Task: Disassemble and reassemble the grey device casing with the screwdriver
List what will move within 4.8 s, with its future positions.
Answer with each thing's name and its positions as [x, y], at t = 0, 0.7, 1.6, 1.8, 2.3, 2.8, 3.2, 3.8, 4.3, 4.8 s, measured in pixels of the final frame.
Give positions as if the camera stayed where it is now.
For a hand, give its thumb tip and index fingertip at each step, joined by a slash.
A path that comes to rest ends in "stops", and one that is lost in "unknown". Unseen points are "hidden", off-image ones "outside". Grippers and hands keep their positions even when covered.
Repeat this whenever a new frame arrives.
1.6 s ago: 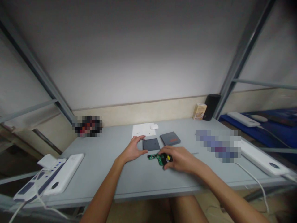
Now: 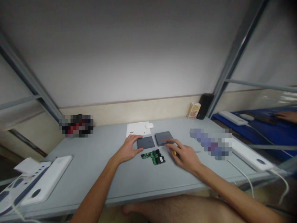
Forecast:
black and yellow screwdriver: [178, 153] [166, 155] [156, 145] [156, 146] [160, 119] [154, 123] [154, 125] [154, 123] [155, 123] [155, 120]
green circuit board: [155, 157] [154, 153] [146, 142] [146, 144] [147, 141] stops
left hand: [143, 149]/[143, 137] [139, 150]/[140, 135] [139, 152]/[139, 133] [139, 152]/[139, 135] [140, 154]/[139, 139] [139, 130]/[140, 131] [139, 128]/[141, 130] [141, 130]/[142, 131] [141, 130]/[143, 130] [145, 132]/[146, 133]
right hand: [172, 151]/[165, 146] [157, 160]/[154, 150] [149, 149]/[149, 144] [149, 150]/[149, 145] [157, 111]/[155, 108] [153, 117]/[154, 123] [152, 119]/[153, 123] [155, 115]/[156, 122] [156, 115]/[156, 122] [154, 115]/[156, 117]

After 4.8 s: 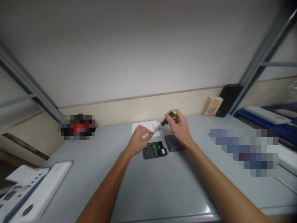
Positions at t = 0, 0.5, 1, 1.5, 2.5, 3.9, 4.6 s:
black and yellow screwdriver: [166, 120] [168, 127] [166, 129] [166, 130] [162, 129] [165, 129] [166, 129]
left hand: [153, 134]/[154, 135] [162, 159]/[163, 142] [162, 158]/[162, 142] [163, 159]/[162, 142] [162, 158]/[163, 142] [164, 155]/[163, 143] [165, 155]/[163, 143]
right hand: [165, 114]/[167, 116] [167, 118]/[169, 122] [163, 122]/[164, 125] [163, 123]/[164, 125] [165, 118]/[158, 123] [168, 117]/[165, 122] [164, 120]/[167, 121]

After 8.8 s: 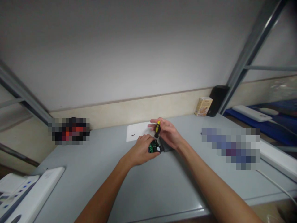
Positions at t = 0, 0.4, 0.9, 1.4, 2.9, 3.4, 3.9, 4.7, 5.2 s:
black and yellow screwdriver: [157, 130] [160, 130] [159, 130] [162, 130] [162, 126] [161, 126] [159, 127] [160, 127] [167, 123]
left hand: [160, 153]/[158, 144] [161, 155]/[159, 143] [161, 154]/[159, 143] [160, 155]/[159, 143] [161, 155]/[159, 144] [161, 154]/[159, 143] [161, 154]/[159, 143] [161, 154]/[158, 143] [153, 139]/[151, 133]
right hand: [160, 120]/[159, 123] [161, 118]/[161, 123] [161, 119]/[161, 122] [158, 120]/[162, 123] [164, 114]/[159, 118] [164, 114]/[157, 118] [160, 118]/[159, 120] [159, 118]/[158, 122] [170, 112]/[167, 121]

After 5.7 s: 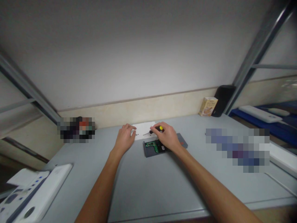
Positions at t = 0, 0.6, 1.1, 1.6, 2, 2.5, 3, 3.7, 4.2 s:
black and yellow screwdriver: [155, 131] [163, 127] [163, 126] [163, 125] [161, 123] [158, 127] [154, 128] [146, 130] [147, 131]
left hand: [135, 131]/[137, 129] [145, 135]/[146, 133] [147, 135]/[148, 134] [146, 134]/[148, 135] [149, 137]/[151, 136] [147, 140]/[148, 144] [146, 143]/[149, 144] stops
right hand: [152, 127]/[152, 128] [162, 119]/[162, 125] [165, 117]/[162, 124] [164, 117]/[163, 122] [164, 117]/[162, 114] [159, 122]/[158, 118] [155, 125]/[152, 117] [146, 122]/[138, 123] [147, 122]/[144, 124]

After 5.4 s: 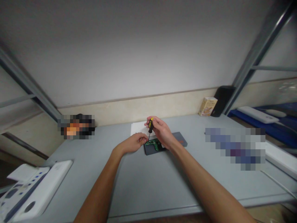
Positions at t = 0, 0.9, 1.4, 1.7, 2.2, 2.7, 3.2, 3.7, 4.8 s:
black and yellow screwdriver: [151, 126] [176, 113] [181, 141] [183, 143] [175, 148] [174, 139] [168, 126] [156, 132] [159, 131]
grey casing cover with red lettering: [178, 139] [178, 139] [174, 142] [176, 144] [167, 146] [163, 147] [155, 143] [151, 137] [151, 137]
left hand: [146, 140]/[148, 142] [148, 142]/[150, 139] [154, 156]/[157, 136] [158, 154]/[158, 135] [160, 157]/[161, 132] [157, 160]/[159, 139] [151, 149]/[150, 144] [132, 127]/[134, 130] [141, 131]/[142, 132]
right hand: [152, 118]/[149, 120] [165, 115]/[163, 113] [184, 147]/[171, 137] [182, 149]/[173, 138] [171, 157]/[164, 141] [166, 140]/[164, 136] [171, 124]/[167, 122] [157, 131]/[155, 129] [163, 130]/[159, 128]

